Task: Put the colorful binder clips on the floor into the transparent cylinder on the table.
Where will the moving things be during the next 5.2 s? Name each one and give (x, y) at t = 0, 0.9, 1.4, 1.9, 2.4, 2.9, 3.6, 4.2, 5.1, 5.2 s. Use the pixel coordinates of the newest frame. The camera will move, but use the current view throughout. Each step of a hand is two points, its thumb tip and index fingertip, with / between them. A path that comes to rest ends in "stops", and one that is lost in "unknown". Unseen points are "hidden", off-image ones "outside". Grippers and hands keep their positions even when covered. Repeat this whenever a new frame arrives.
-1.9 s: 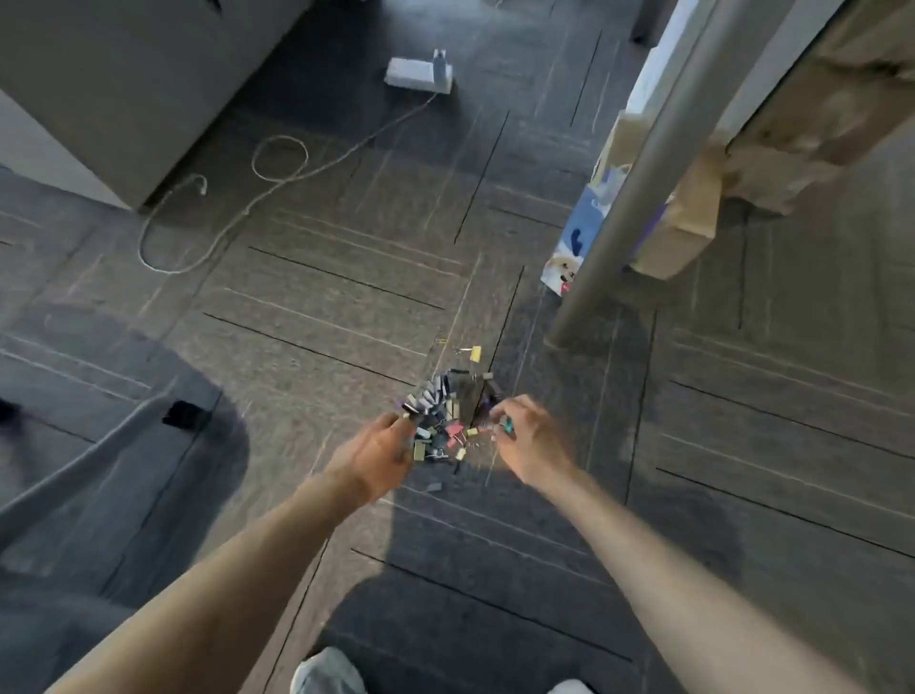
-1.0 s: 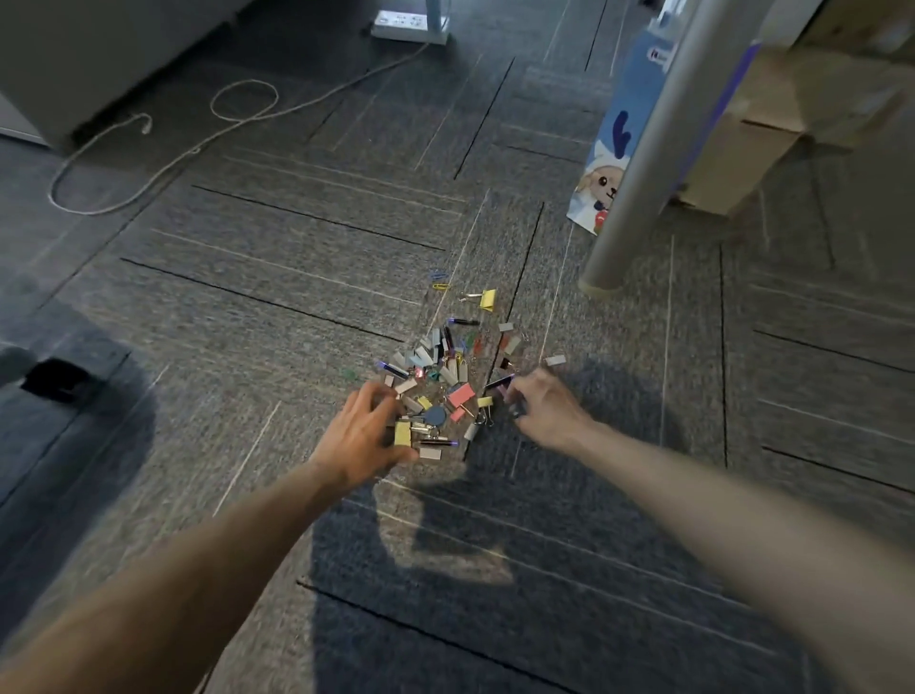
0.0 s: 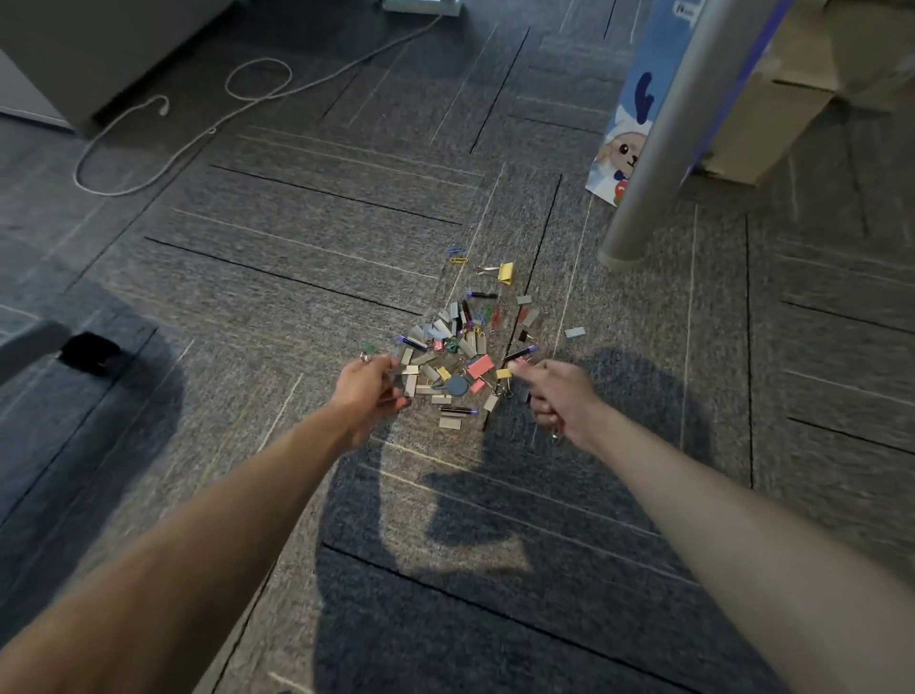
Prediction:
bunch of pink and yellow binder clips: hidden hidden hidden hidden hidden hidden (421, 376) (420, 382) (439, 314) (463, 291)
bunch of teal and blue binder clips: (550, 425) (457, 384) (516, 363) (547, 405) (567, 388) (580, 404) (518, 393) (479, 393) (564, 335) (566, 324)
left hand: (388, 362)/(400, 370) (414, 377)/(411, 370) (408, 354)/(416, 370) (492, 361)/(474, 347) (495, 377)/(476, 368) (499, 388)/(474, 394) (422, 343)/(448, 362) (441, 356)/(447, 368) (468, 325)/(460, 338) (486, 300)/(475, 304)
right hand: (511, 367)/(516, 379) (451, 390)/(459, 386) (494, 333)/(502, 355) (538, 376)/(562, 376) (544, 394)/(558, 407) (547, 374)/(551, 402) (485, 367)/(490, 387) (450, 406)/(481, 406) (521, 332)/(528, 352) (530, 315)/(539, 336)

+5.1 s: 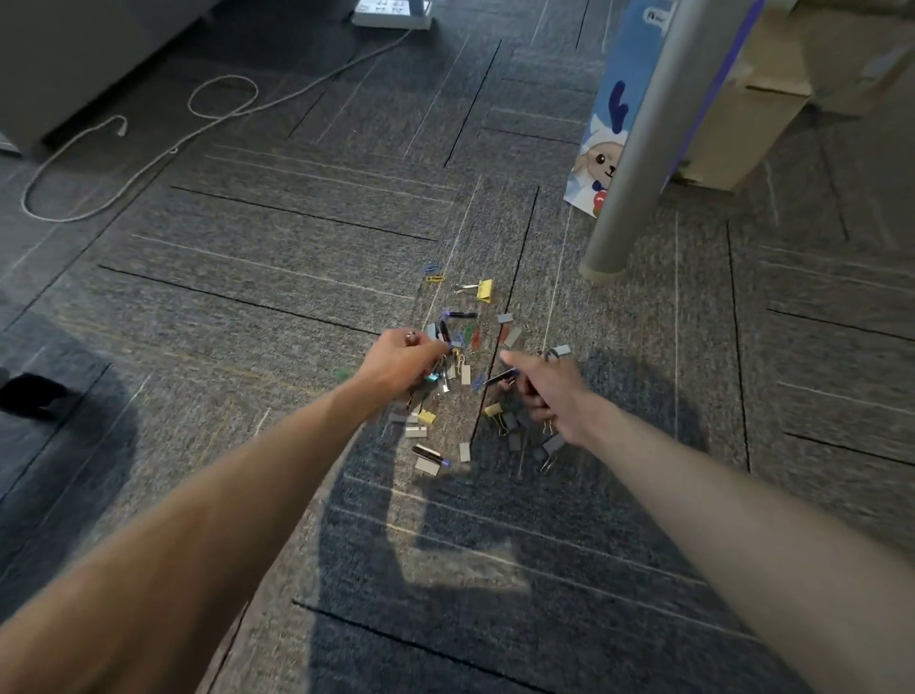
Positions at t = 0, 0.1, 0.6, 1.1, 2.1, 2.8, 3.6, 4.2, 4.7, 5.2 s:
bunch of pink and yellow binder clips: (413, 339) (438, 314) (429, 333) (418, 355) hidden hidden hidden hidden hidden hidden
bunch of teal and blue binder clips: (548, 356) (548, 346) (576, 337) (538, 356) (508, 393) (498, 366) hidden hidden hidden hidden
large yellow binder clip: (485, 289) (485, 289) (457, 310) (421, 336) hidden hidden hidden hidden hidden hidden
left hand: (445, 350)/(437, 364) (463, 322)/(452, 326) (498, 291)/(484, 270) (417, 313)/(449, 330) (418, 361)/(397, 342) (429, 383)/(416, 377) unknown
right hand: (502, 356)/(511, 376) (511, 336)/(522, 358) (546, 323)/(556, 342) (511, 331)/(511, 338) (495, 377)/(501, 397) (479, 367)/(491, 387) unknown

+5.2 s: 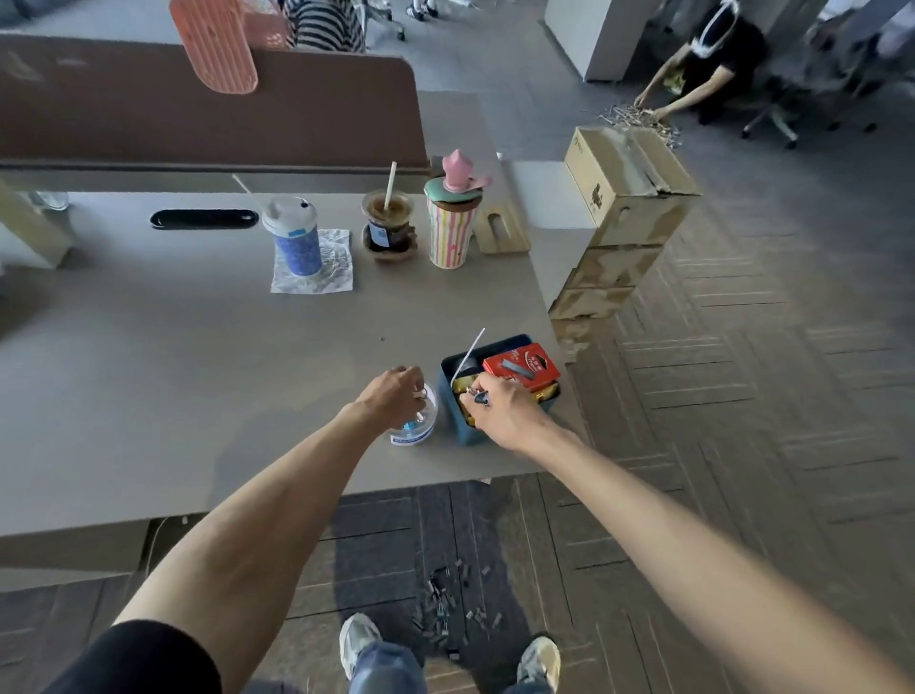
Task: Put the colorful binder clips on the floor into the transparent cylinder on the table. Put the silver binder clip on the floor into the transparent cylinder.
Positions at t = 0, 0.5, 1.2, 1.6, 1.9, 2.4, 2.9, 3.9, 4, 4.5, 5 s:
bunch of pink and yellow binder clips: (419, 396) (407, 419) (407, 419) (407, 419) (407, 419) (407, 419) (407, 419) hidden hidden hidden hidden
bunch of teal and blue binder clips: (479, 395) (451, 389) (397, 390) (394, 400) (401, 403) (401, 403) (401, 403) hidden hidden hidden hidden
small teal binder clip: (442, 617) (442, 617) (442, 617) (442, 617) (442, 617) (442, 617) (442, 617) (442, 617) (442, 617) (444, 615) (420, 581)
left hand: (419, 400)/(416, 387) (388, 397)/(389, 388) (318, 436)/(319, 413) (337, 435)/(340, 416) (374, 442)/(383, 423) (468, 577)/(454, 554) outside/(467, 682) (425, 636)/(423, 608) (425, 643)/(424, 621) (423, 641)/(418, 635) (422, 642)/(420, 635)
right hand: (465, 394)/(475, 395) (440, 394)/(447, 396) (397, 397)/(391, 388) (409, 393)/(396, 387) (440, 412)/(434, 407) (533, 523)/(522, 516) (559, 673)/(547, 655) (449, 617)/(432, 600) (445, 620)/(430, 604) (449, 615)/(446, 618) (446, 608)/(440, 609)

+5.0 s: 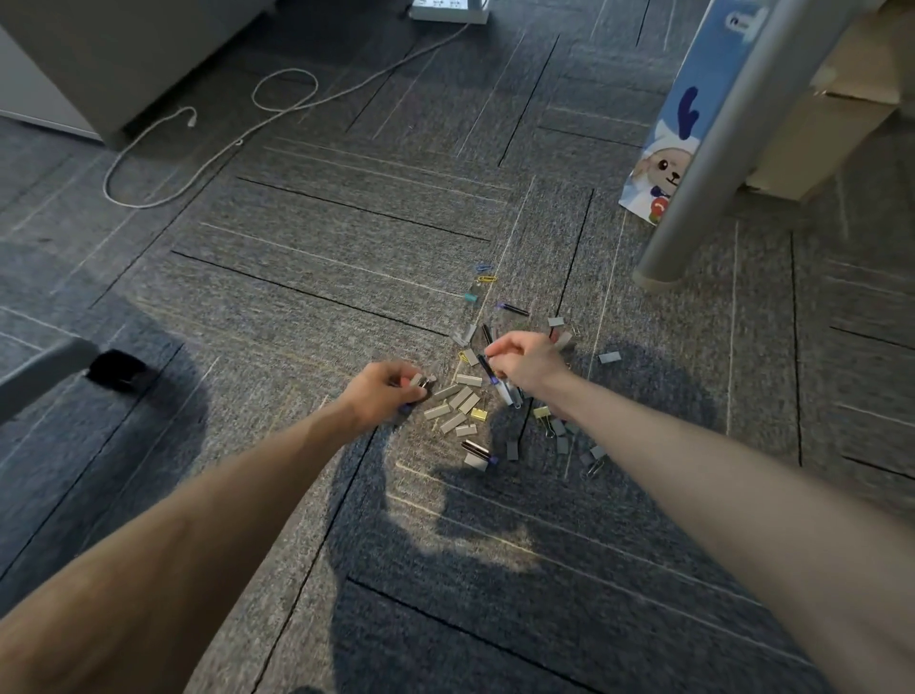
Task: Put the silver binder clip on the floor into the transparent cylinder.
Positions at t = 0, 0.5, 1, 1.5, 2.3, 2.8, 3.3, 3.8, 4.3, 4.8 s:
bunch of silver metal clips: (425, 384) (375, 371) (397, 415) (382, 375) hidden hidden (414, 390) (438, 411) hidden hidden
bunch of silver metal clips: hidden (469, 381) (454, 403) (469, 368) (537, 338) (558, 362) (579, 388) (556, 392) (533, 397) (487, 420)
left hand: (423, 391)/(426, 382) (375, 362)/(376, 350) (396, 422)/(388, 407) (384, 368)/(385, 386) (430, 401)/(420, 417) (461, 428)/(443, 433) (422, 378)/(433, 377) (453, 422)/(459, 401) (472, 412)/(476, 379) (455, 420)/(447, 421)
right hand: (496, 363)/(485, 356) (460, 392)/(450, 369) (453, 423)/(444, 399) (456, 374)/(454, 369) (520, 332)/(513, 351) (567, 322)/(565, 346) (554, 370)/(542, 375) (476, 423)/(488, 415) (512, 389)/(513, 392) (481, 431)/(488, 419)

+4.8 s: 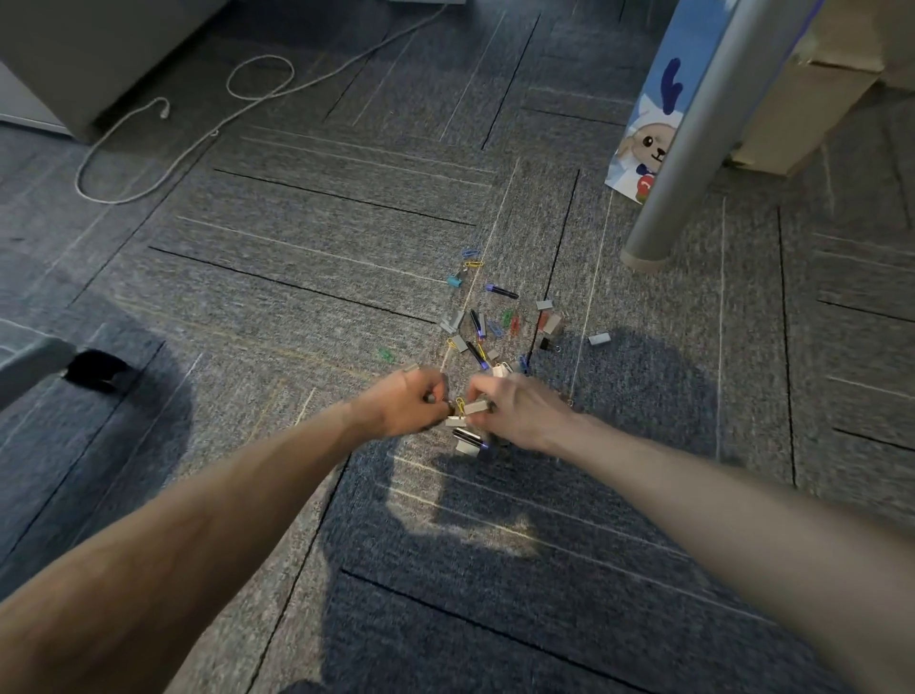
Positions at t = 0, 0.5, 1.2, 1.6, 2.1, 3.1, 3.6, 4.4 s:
bunch of silver metal clips: hidden hidden (429, 383) (401, 395) hidden hidden hidden (429, 415)
bunch of silver metal clips: (478, 406) (521, 374) (510, 386) (504, 393) hidden hidden (546, 394) hidden
left hand: (445, 408)/(437, 409) (459, 396)/(445, 379) (456, 364)/(448, 382) (408, 381)/(420, 394) (452, 400)/(443, 404) (458, 341)/(468, 356) (459, 420)/(447, 409) (457, 387)/(446, 418)
right hand: (472, 417)/(478, 405) (510, 350)/(510, 374) (484, 425)/(507, 414) (496, 389)/(500, 407) (503, 375)/(517, 389) (463, 375)/(472, 382) (511, 366)/(500, 364) (495, 404)/(512, 426)

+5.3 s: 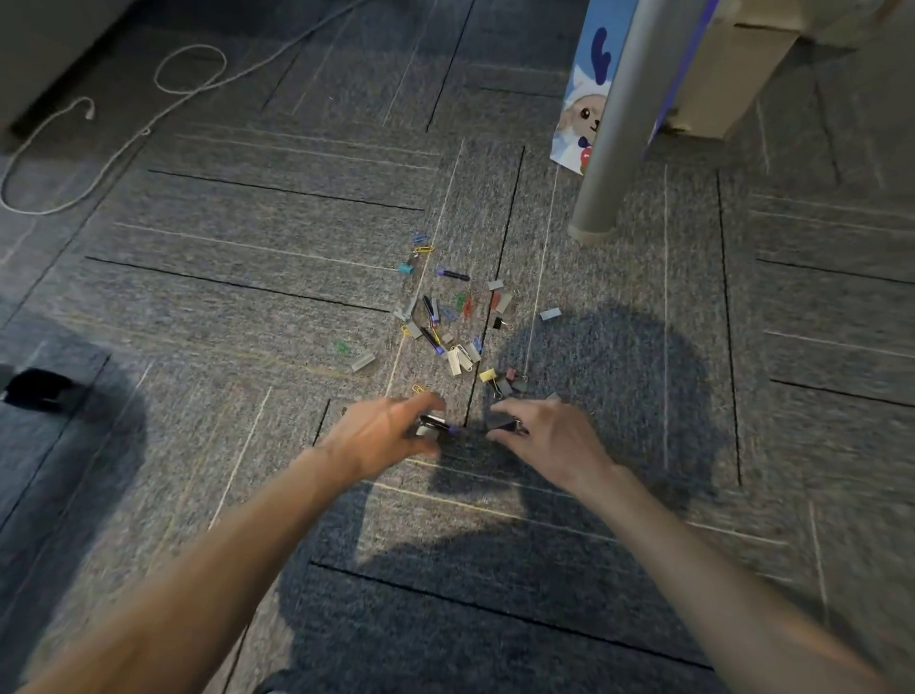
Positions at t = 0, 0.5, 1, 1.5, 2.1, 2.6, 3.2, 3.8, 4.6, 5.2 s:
bunch of silver metal clips: (427, 421) (427, 420) (426, 420) (415, 408) (416, 415) (415, 413) (375, 398) (346, 360) (369, 388) hidden
bunch of silver metal clips: (512, 425) (543, 416) (558, 431) (522, 417) (498, 406) (518, 399) (455, 422) (466, 399) (462, 358) (470, 342)
left hand: (443, 438)/(442, 401) (450, 438)/(434, 409) (433, 401)/(428, 422) (420, 394)/(433, 389) (419, 378)/(432, 392) (423, 381)/(434, 381) (387, 355)/(406, 359) (372, 371)/(352, 355) (375, 363)/(382, 366) (405, 373)/(392, 391)
right hand: (487, 433)/(490, 402) (530, 389)/(520, 417) (531, 397)/(531, 417) (497, 389)/(482, 387) (475, 372)/(466, 385) (500, 366)/(490, 377) (434, 434)/(442, 415) (442, 371)/(437, 400) (445, 364)/(479, 352) (464, 342)/(474, 366)

